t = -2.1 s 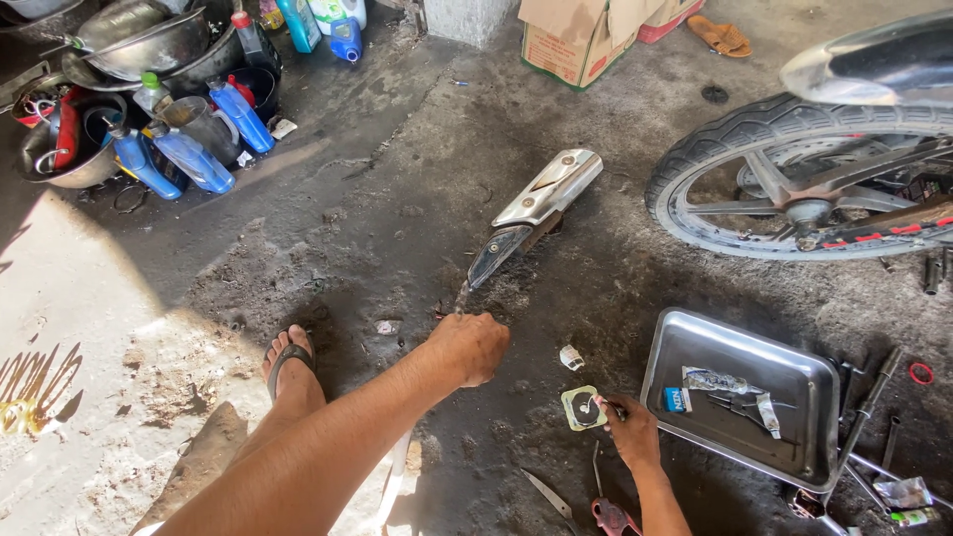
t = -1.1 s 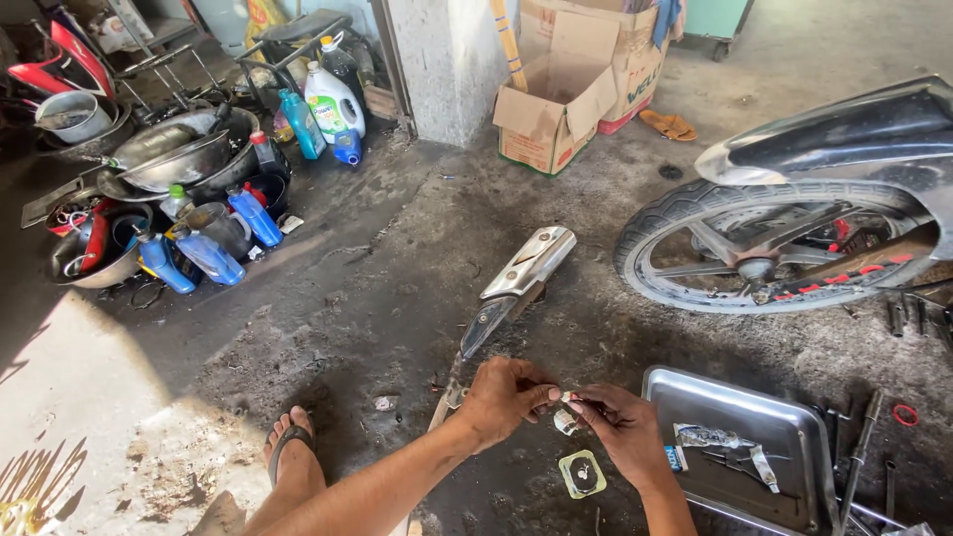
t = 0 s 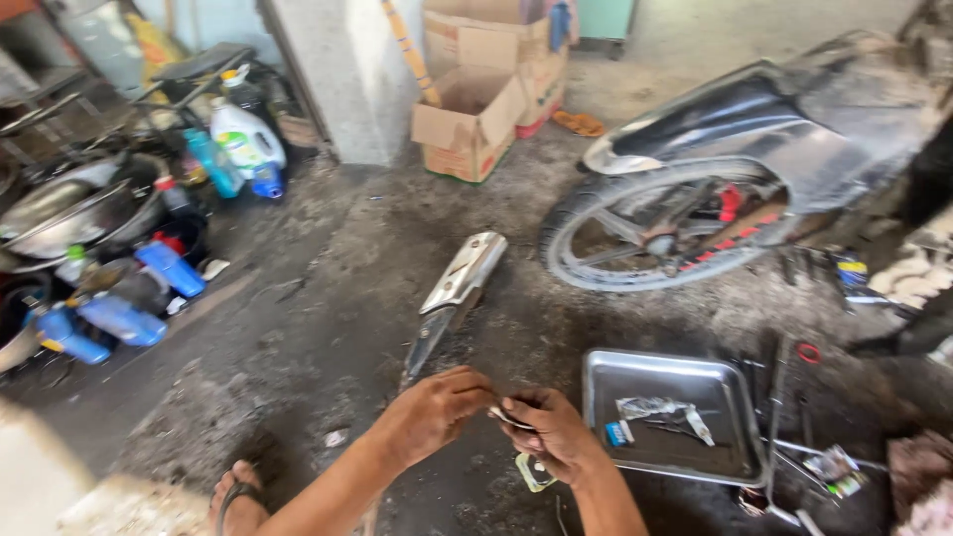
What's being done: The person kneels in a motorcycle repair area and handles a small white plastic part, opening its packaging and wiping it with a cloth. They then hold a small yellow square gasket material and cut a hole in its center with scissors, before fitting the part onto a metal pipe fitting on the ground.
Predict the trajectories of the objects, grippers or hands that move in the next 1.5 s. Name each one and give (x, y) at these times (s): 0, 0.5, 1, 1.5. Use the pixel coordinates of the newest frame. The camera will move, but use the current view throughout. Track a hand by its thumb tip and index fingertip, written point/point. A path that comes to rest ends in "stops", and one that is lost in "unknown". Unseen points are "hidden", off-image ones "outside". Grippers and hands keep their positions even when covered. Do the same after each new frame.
small squeezed adhesive tube: (511, 418) (526, 422) (637, 393) (717, 373)
left hand: (469, 419)/(490, 405) (470, 419)/(475, 411) (483, 416)/(492, 382) (478, 418)/(467, 405)
right hand: (506, 400)/(499, 413) (500, 407)/(497, 417) (587, 393)/(577, 395) outside

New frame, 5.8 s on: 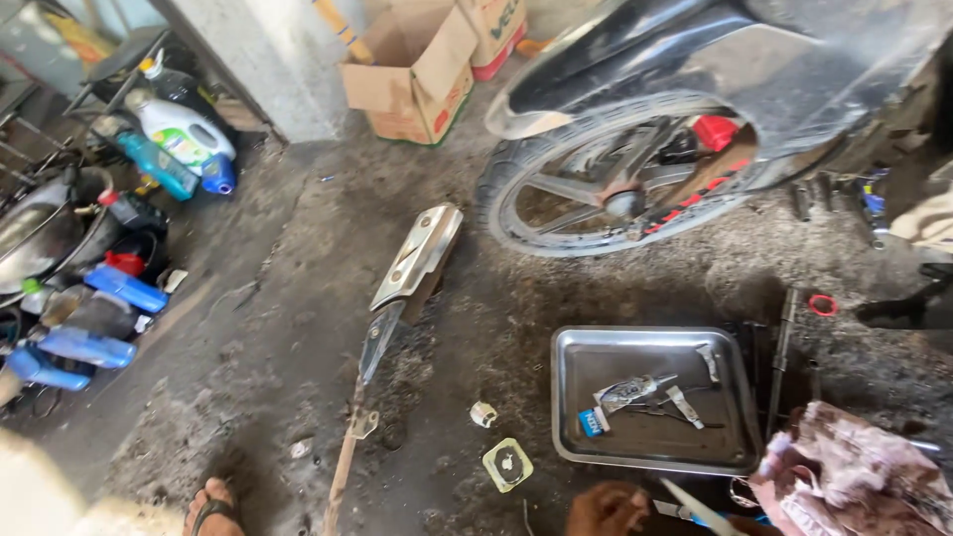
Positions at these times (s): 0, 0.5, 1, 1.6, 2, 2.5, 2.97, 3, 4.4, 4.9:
yellow-edged square patch: (508, 465) (505, 458) (503, 457) (523, 472) (506, 492) (486, 481) (471, 467) (472, 466) (478, 471) (471, 466)
black-handled scissors: hidden hidden hidden (772, 453) (640, 469) (575, 467) (559, 447) (557, 446) (552, 477) (529, 479)
left hand: (639, 499)/(636, 493) (517, 486)/(486, 440) (513, 477)/(487, 436) (509, 483)/(501, 460) (476, 489)/(486, 470) (456, 470)/(466, 464) (441, 454)/(451, 450) (441, 454)/(450, 449) (449, 468)/(456, 457) (445, 459)/(454, 454)

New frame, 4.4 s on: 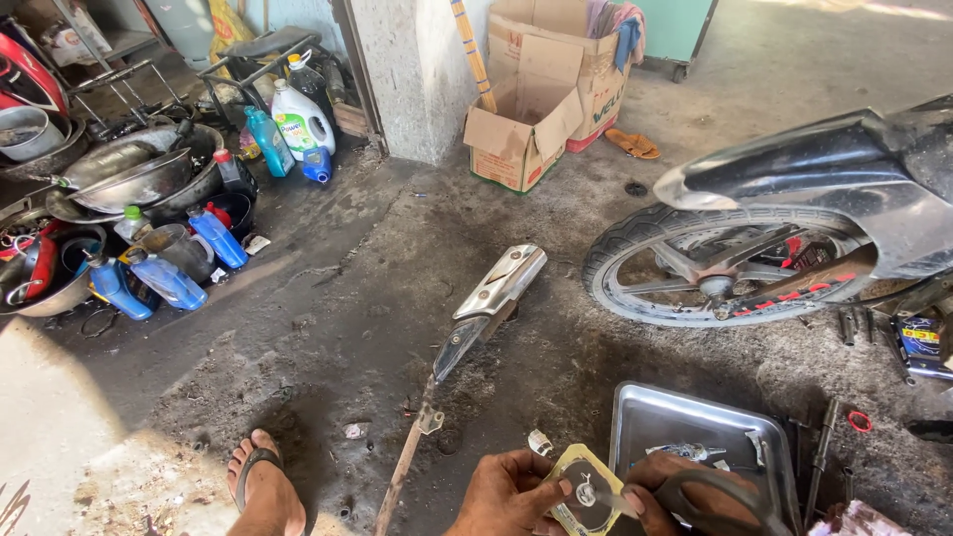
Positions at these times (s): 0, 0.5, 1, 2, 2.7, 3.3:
black-handled scissors: (677, 508) (673, 501) (670, 507) (678, 507) (679, 500) (688, 479)
right hand: (626, 490)/(633, 486) (625, 486)/(625, 478) (618, 495)/(614, 483) (628, 499)/(634, 491) (637, 503)/(636, 495) (648, 472)/(648, 469)

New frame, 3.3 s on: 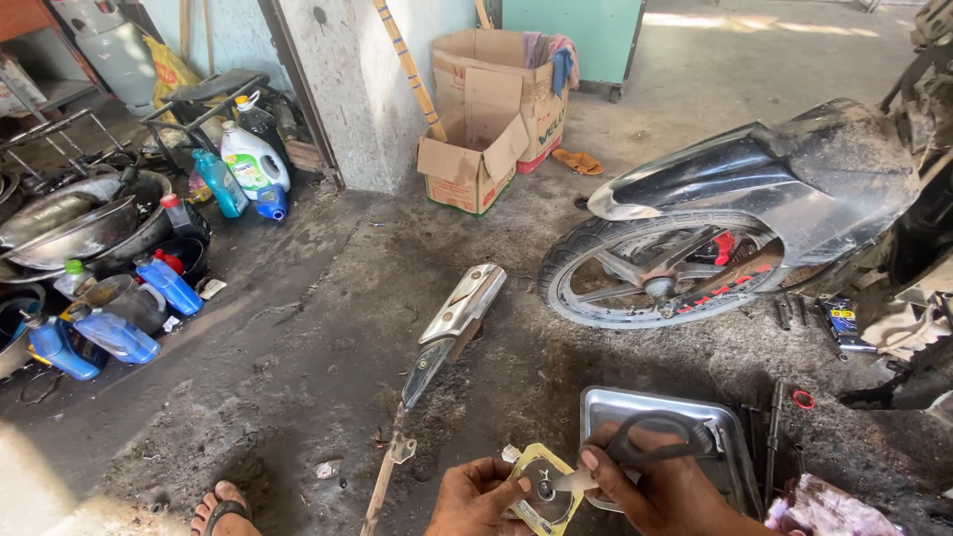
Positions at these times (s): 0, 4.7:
yellow-edged square patch: (545, 490) (541, 455)
black-handled scissors: (625, 460) (943, 464)
left hand: (524, 478)/(523, 477) (517, 442)/(515, 449)
right hand: (590, 458)/(592, 456) (945, 412)/(914, 437)

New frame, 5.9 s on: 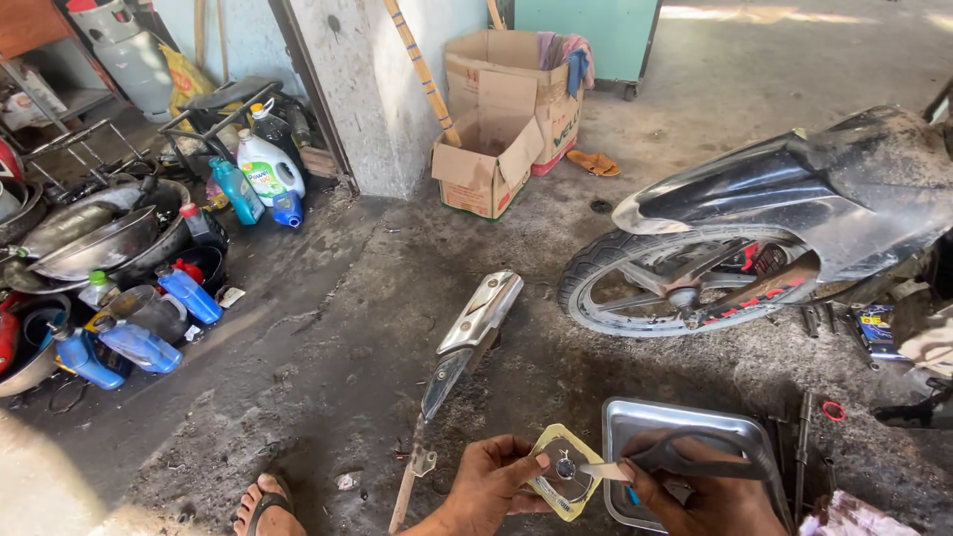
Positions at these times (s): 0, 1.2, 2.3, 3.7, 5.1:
black-handled scissors: (666, 463) (654, 477) (652, 476) (654, 479) (655, 487)
right hand: (635, 478)/(636, 445) (614, 485)/(614, 465) (620, 488)/(616, 465) (612, 484)/(606, 467) (614, 485)/(611, 472)

